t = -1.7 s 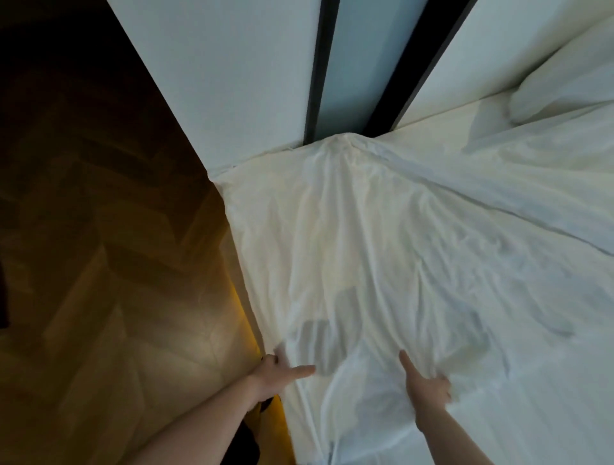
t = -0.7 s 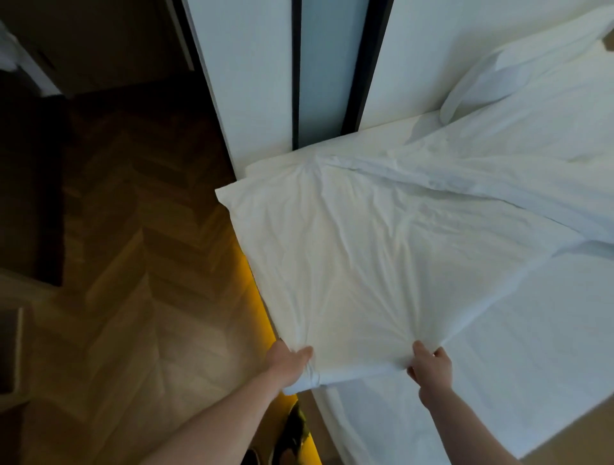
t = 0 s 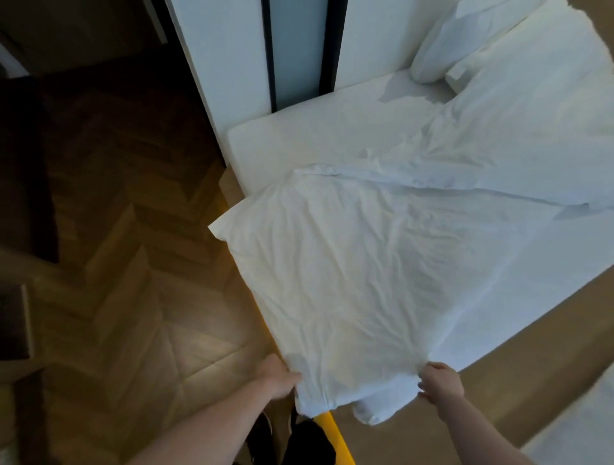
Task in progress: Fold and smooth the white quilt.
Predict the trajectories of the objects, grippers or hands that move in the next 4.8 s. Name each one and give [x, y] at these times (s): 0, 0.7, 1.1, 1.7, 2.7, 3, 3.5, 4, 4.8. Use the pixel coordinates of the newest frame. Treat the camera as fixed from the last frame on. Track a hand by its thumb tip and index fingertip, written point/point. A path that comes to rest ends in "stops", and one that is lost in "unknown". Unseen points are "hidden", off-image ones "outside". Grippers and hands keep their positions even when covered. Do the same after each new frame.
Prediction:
white quilt: [432, 206] [395, 190] [376, 199] [377, 185] [450, 190] stops
left hand: [304, 375]/[290, 377] [245, 210]/[234, 203] [276, 207]/[259, 206] [266, 190]/[254, 199] [369, 298]/[366, 275] [410, 331]/[402, 300] [483, 309]/[471, 279] [564, 276]/[543, 258] [531, 304]/[499, 308]
right hand: [426, 372]/[423, 368] [326, 229]/[336, 215] [311, 225]/[321, 212] [307, 224]/[318, 210] [470, 344]/[487, 310] [563, 388]/[580, 347] outside outside [593, 226]/[586, 225]

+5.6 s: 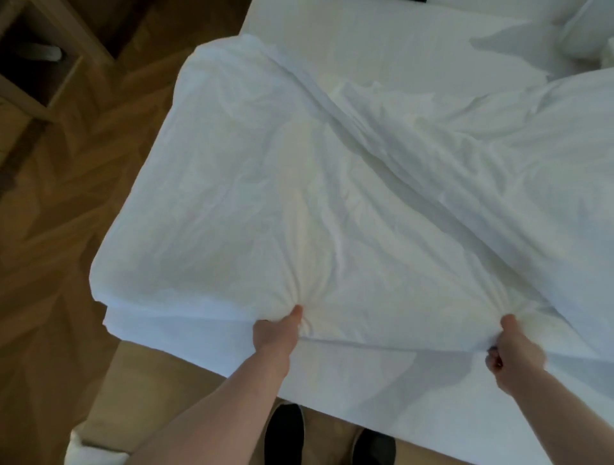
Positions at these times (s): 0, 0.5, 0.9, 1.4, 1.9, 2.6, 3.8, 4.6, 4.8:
white quilt: [384, 206] [396, 258] [409, 266] [409, 266] outside outside outside outside outside
left hand: [303, 305]/[282, 321] [263, 360]/[232, 378] [332, 368]/[314, 375] [549, 373]/[492, 363] [606, 336]/[579, 333] outside outside outside outside
right hand: [506, 316]/[503, 337] [492, 432]/outside [573, 446]/outside outside outside outside outside unknown

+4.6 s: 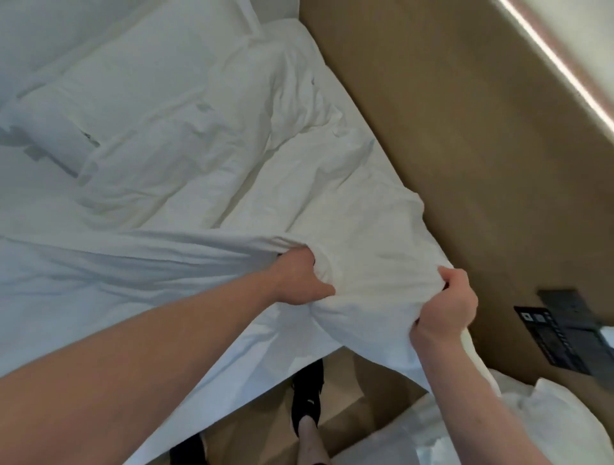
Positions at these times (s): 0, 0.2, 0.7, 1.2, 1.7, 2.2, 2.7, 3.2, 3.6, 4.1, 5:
white quilt: [225, 244] [232, 240] [235, 213] [216, 200] [211, 221] [232, 229] [247, 220] [265, 220] [264, 214] [254, 215] [240, 225]
left hand: [336, 291]/[324, 266] [347, 302]/[338, 278] [291, 134]/[277, 151] [230, 154]/[222, 150] [271, 268]/[266, 276] [253, 281]/[250, 288] [306, 230]/[300, 224] [303, 165]/[288, 142] [280, 169]/[263, 142] [271, 162]/[261, 170] [226, 181]/[201, 145]
right hand: [434, 273]/[445, 296] [446, 267]/[456, 295] [402, 111]/[406, 107] [315, 140]/[325, 130] [345, 202]/[344, 216] [410, 246]/[425, 237] [412, 239]/[431, 253] [386, 181]/[414, 185] [389, 179]/[389, 185] [382, 182]/[389, 184] [367, 198]/[386, 187]

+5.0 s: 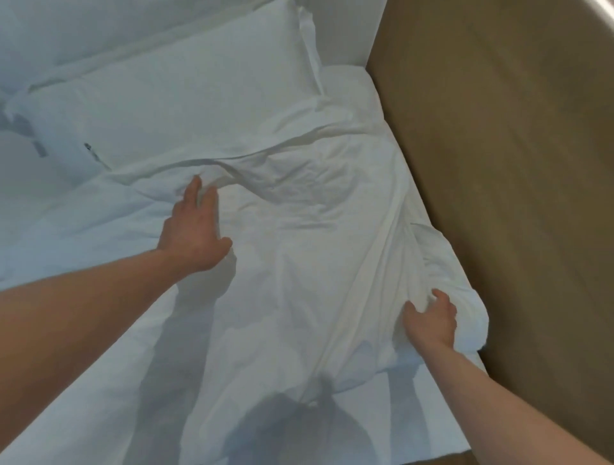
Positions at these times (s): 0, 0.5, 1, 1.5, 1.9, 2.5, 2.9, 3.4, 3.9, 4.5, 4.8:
white quilt: [230, 302] [259, 288] [274, 286] [277, 276] [231, 303] stops
left hand: [228, 240]/[210, 189] [301, 174]/[283, 133] [302, 188]/[295, 178] [294, 129]/[287, 122] [268, 247]/[276, 203] outside outside outside outside outside outside
right hand: [407, 302]/[435, 291] [429, 316]/[440, 344] [431, 344]/[470, 349] [483, 313]/[483, 314] [392, 321]/[409, 299] [156, 324]/[181, 281] [45, 392]/[91, 337] outside outside outside outside

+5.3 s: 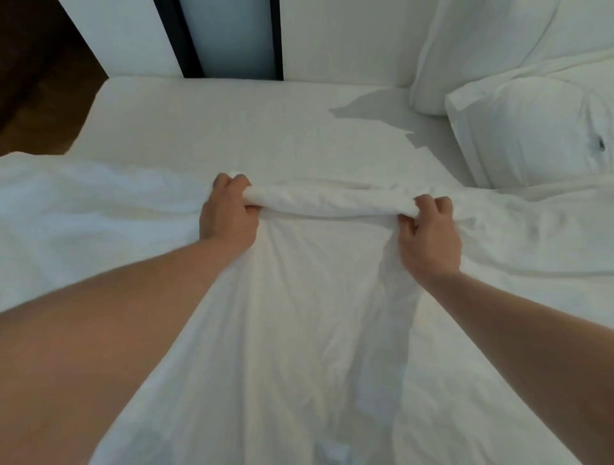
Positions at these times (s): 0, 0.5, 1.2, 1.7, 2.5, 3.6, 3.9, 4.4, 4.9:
white quilt: [326, 302] [330, 308] [306, 318] [306, 318] [306, 318] [94, 365] [133, 350] [358, 355] [346, 383]
left hand: [253, 204]/[249, 195] [266, 297]/[243, 262] [256, 322]/[231, 287] [256, 339]/[227, 304] outside outside outside outside outside
right hand: [406, 216]/[414, 207] [362, 297]/[382, 266] [355, 334]/[377, 302] [354, 354]/[379, 321] outside/[143, 406] outside/[132, 452] outside/[177, 416] [293, 373]/[289, 367] outside/[227, 388]

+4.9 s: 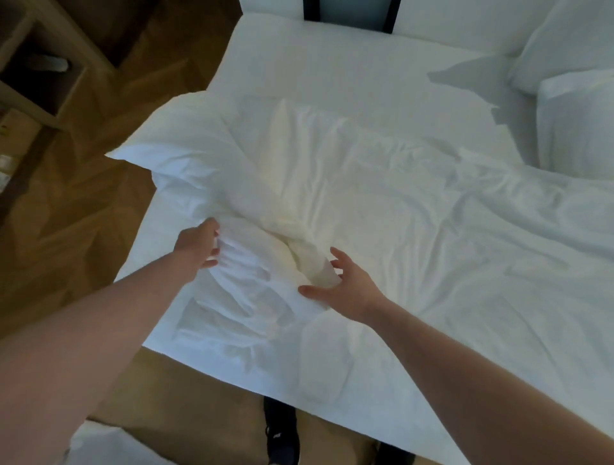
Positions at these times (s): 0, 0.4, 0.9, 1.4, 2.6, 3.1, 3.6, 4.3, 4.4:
white quilt: [393, 264] [376, 251] [464, 277] [484, 293] [516, 280] [519, 287] [591, 304] stops
left hand: [219, 222]/[221, 236] [227, 201]/[220, 205] [417, 213]/[426, 198] [371, 226]/[330, 225] [436, 283]/[428, 292] [418, 308]/[413, 321] [409, 344]/[390, 332] [433, 411]/[414, 400] [416, 406]/[393, 411]
right hand: [299, 292]/[332, 249] [299, 301]/[296, 300] [359, 382]/[360, 374] [410, 358]/[431, 345] [423, 361]/[416, 348] [428, 395]/[427, 384] [434, 404]/[450, 380] [538, 426]/[548, 389] [532, 422]/[541, 386]

